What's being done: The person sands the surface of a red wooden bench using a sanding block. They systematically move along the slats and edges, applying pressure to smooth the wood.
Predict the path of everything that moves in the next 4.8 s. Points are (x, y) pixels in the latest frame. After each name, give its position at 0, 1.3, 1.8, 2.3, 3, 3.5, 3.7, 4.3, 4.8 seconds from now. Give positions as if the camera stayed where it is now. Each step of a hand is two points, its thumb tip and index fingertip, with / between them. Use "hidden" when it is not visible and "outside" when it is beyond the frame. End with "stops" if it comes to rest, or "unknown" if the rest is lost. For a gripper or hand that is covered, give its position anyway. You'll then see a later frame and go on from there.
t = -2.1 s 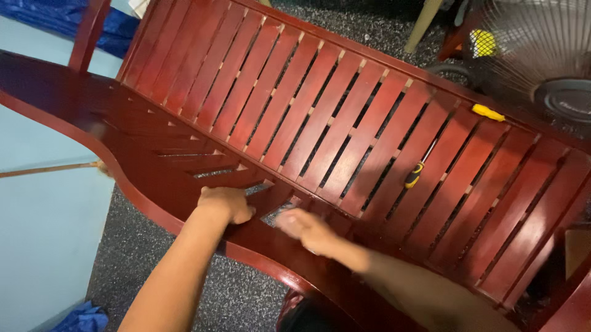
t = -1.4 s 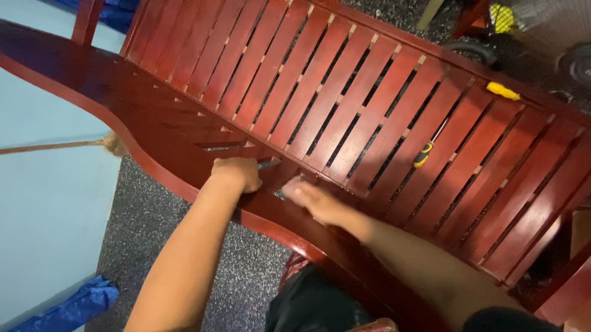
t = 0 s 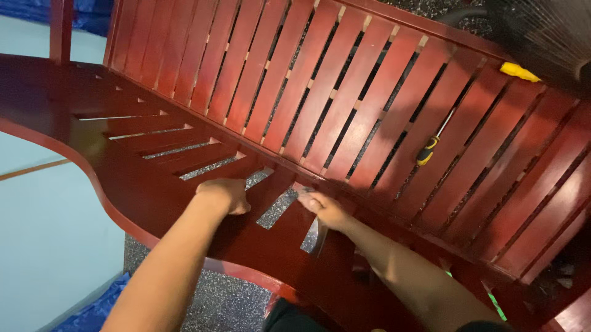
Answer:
small pinkish-gray sanding sheet: (306, 197) (296, 202) (341, 187) (276, 171) (297, 187) (292, 196) (310, 192) (303, 193) (298, 217)
left hand: (242, 210)/(236, 198) (246, 204)/(239, 197) (245, 202)/(237, 192) (246, 202)/(240, 191) (247, 202)/(241, 188) (241, 200)/(234, 196) (240, 201)/(231, 196) (243, 197)/(238, 192) (247, 189)/(243, 181)
right hand: (307, 201)/(299, 194) (305, 215)/(296, 207) (337, 193)/(333, 190) (277, 173)/(270, 171) (299, 191)/(292, 193) (301, 211)/(290, 209) (310, 192)/(302, 194) (310, 201)/(298, 197) (301, 223)/(301, 225)

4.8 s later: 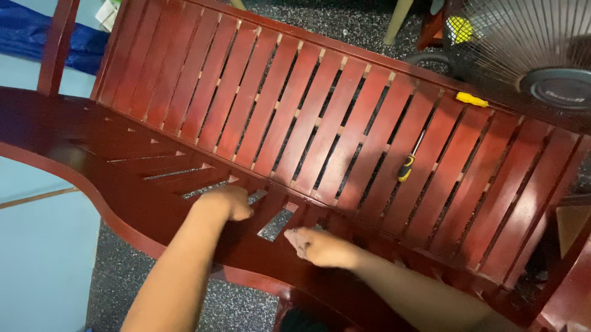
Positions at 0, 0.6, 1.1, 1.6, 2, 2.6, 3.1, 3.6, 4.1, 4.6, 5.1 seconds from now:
small pinkish-gray sanding sheet: (295, 239) (306, 215) (273, 223) (273, 229) (280, 222) (280, 219) (282, 214) (275, 218) (278, 222) (281, 221) (287, 221)
left hand: (246, 213)/(242, 207) (237, 207)/(229, 195) (238, 217)/(232, 213) (240, 219)/(233, 213) (241, 222)/(234, 215) (237, 221)/(231, 212) (239, 211)/(236, 206) (186, 199)/(177, 205) (188, 203)/(178, 210) (189, 206)/(177, 210) (189, 211)/(178, 219)
right hand: (298, 244)/(298, 246) (308, 219)/(306, 225) (273, 225)/(266, 229) (275, 227)/(273, 234) (279, 222)/(278, 230) (276, 217)/(277, 225) (282, 214)/(278, 220) (277, 217)/(273, 223) (278, 221)/(276, 227) (279, 221)/(276, 227) (290, 220)/(283, 220)

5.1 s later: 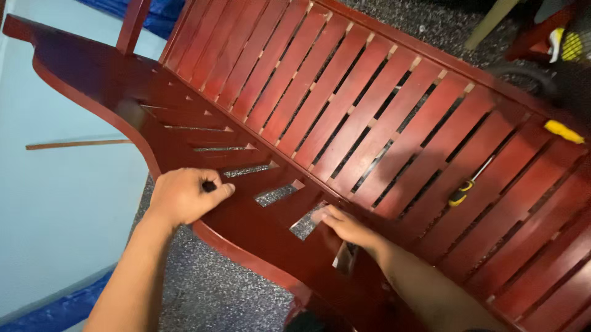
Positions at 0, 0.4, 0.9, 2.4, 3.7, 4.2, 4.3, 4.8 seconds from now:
small pinkish-gray sanding sheet: (319, 216) (321, 195) (288, 204) (298, 185) (359, 212) (345, 237) (353, 230) (345, 204)
right hand: (322, 216)/(315, 213) (321, 195)/(322, 203) (291, 229)/(287, 219) (298, 187)/(294, 188) (358, 223)/(353, 214) (360, 254)/(350, 252) (357, 239)/(350, 241) (344, 208)/(336, 202)

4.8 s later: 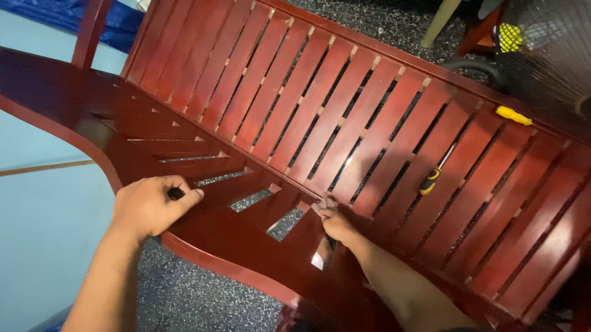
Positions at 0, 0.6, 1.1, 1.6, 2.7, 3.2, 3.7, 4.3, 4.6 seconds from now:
small pinkish-gray sanding sheet: (322, 207) (338, 210) (331, 204) (268, 222) (285, 184) (289, 180) (323, 204) (328, 216) (295, 240)
left hand: (199, 195)/(186, 200) (201, 206)/(186, 212) (212, 204)/(199, 205) (215, 198)/(200, 199) (213, 206)/(198, 208) (213, 204)/(197, 206) (214, 191)/(198, 190) (230, 186)/(210, 180) (234, 184)/(216, 175)
right hand: (322, 211)/(313, 206) (327, 204)/(331, 209) (328, 211)/(318, 199) (283, 247)/(269, 234) (282, 191)/(276, 182) (284, 184)/(281, 174) (326, 228)/(315, 213) (326, 231)/(316, 219) (320, 268)/(303, 250)

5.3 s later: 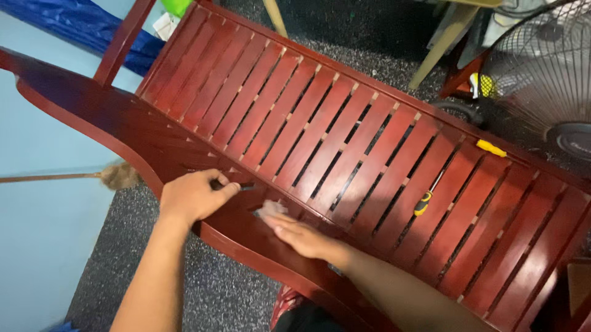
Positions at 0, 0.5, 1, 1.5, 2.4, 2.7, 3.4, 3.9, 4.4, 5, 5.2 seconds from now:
small pinkish-gray sanding sheet: (272, 212) (237, 201) (236, 192) (253, 245) (204, 226) (305, 267) (175, 204) (172, 185) (182, 191) (141, 161) (108, 142)
left hand: (237, 189)/(223, 184) (191, 163)/(186, 154) (197, 156)/(199, 153) (203, 153)/(202, 151) (200, 185)/(208, 165) (228, 199)/(221, 173) (121, 212)/(151, 184) (145, 221)/(157, 199) (160, 183)/(162, 167) (139, 170)/(142, 158) (139, 170)/(140, 158)
right hand: (277, 230)/(266, 217) (251, 222)/(238, 211) (244, 209)/(234, 203) (280, 267)/(253, 263) (217, 245)/(197, 226) (309, 305)/(300, 272) (185, 244)/(184, 202) (179, 228)/(163, 197) (195, 222)/(162, 207) (148, 164)/(122, 133) (127, 147)/(95, 113)

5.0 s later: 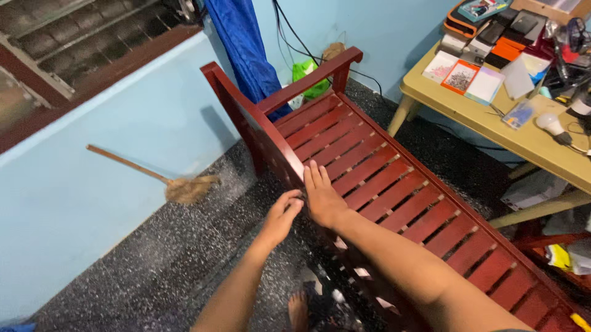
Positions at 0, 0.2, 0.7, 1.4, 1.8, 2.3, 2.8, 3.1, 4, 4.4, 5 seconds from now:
small pinkish-gray sanding sheet: (305, 195) (290, 167) (340, 242) outside outside outside outside outside outside outside outside
left hand: (298, 201)/(299, 191) (296, 201)/(296, 190) (334, 188)/(333, 180) (443, 303)/(431, 276) (450, 314)/(435, 272) outside outside outside/(460, 325) outside outside outside
right hand: (307, 200)/(306, 167) (300, 178)/(298, 143) (356, 246)/(344, 212) outside outside outside outside outside outside outside outside

